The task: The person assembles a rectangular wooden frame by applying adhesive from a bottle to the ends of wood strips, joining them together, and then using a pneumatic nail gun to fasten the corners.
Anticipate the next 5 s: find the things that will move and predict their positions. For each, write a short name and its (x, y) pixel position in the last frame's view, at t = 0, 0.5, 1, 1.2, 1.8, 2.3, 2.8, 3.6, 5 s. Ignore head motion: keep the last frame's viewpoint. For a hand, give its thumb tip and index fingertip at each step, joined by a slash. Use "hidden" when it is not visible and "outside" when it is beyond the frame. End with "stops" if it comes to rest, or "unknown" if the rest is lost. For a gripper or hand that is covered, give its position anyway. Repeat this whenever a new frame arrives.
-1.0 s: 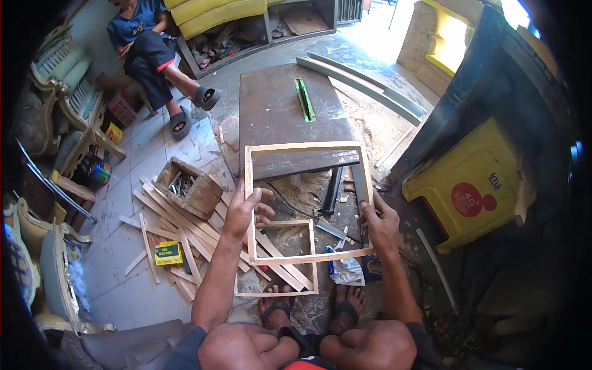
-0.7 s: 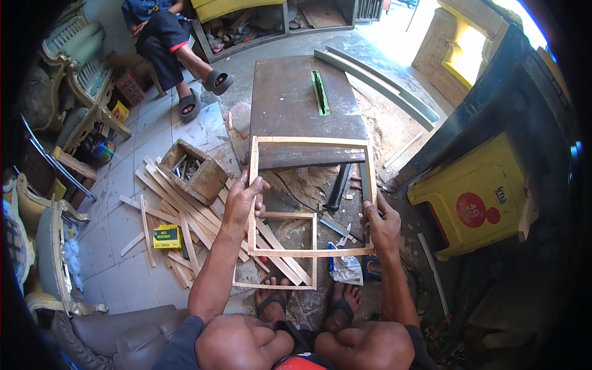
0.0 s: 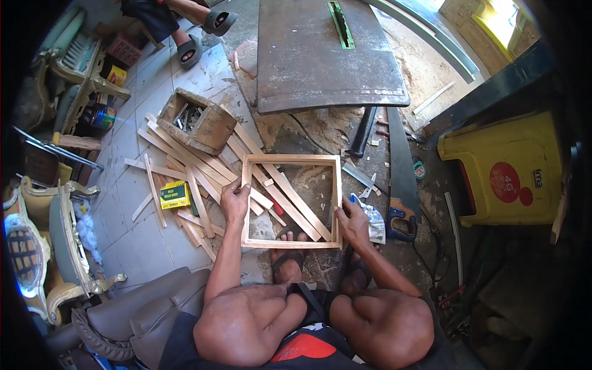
rectangular wooden frame: (291, 202) (291, 201) (291, 202) (290, 202) (289, 202) (283, 178) (302, 183) (297, 176) (263, 191)
rectangular wooden frame: (292, 203) (293, 203) (291, 204) (290, 204) (291, 200) (292, 181) (294, 190) (279, 187) (277, 192)
left hand: (247, 186)/(237, 178) (248, 186)/(240, 178) (249, 186)/(240, 179) (248, 186)/(241, 179) (237, 189)/(237, 181) (216, 201)/(210, 180) (228, 206)/(222, 185) (221, 171)/(226, 160) (207, 188)/(193, 169)
right hand: (335, 209)/(341, 197) (336, 208)/(341, 200) (333, 210)/(338, 208) (333, 211)/(340, 202) (340, 214)/(344, 202) (356, 211)/(362, 186) (371, 213)/(373, 192) (374, 170)/(375, 153) (318, 220)/(326, 194)

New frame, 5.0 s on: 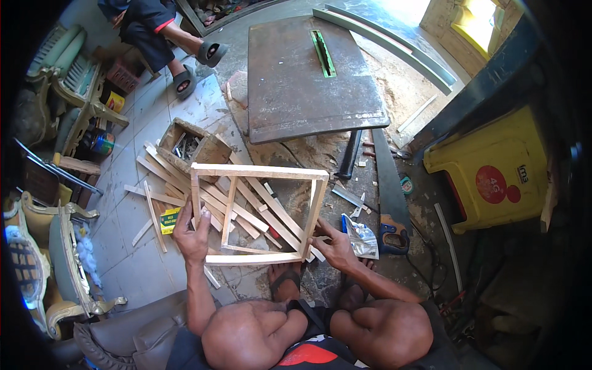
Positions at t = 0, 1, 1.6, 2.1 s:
rectangular wooden frame: (256, 216) (271, 212) (284, 230) (293, 229)
rectangular wooden frame: (268, 216) (271, 213) (285, 231) (294, 231)
left hand: (204, 214)/(191, 197) (233, 205)/(223, 189) (243, 217)/(243, 204) (224, 213)/(212, 207)
right hand: (310, 241)/(316, 216) (309, 231)/(318, 214) (322, 257)/(327, 250) (326, 247)/(331, 244)

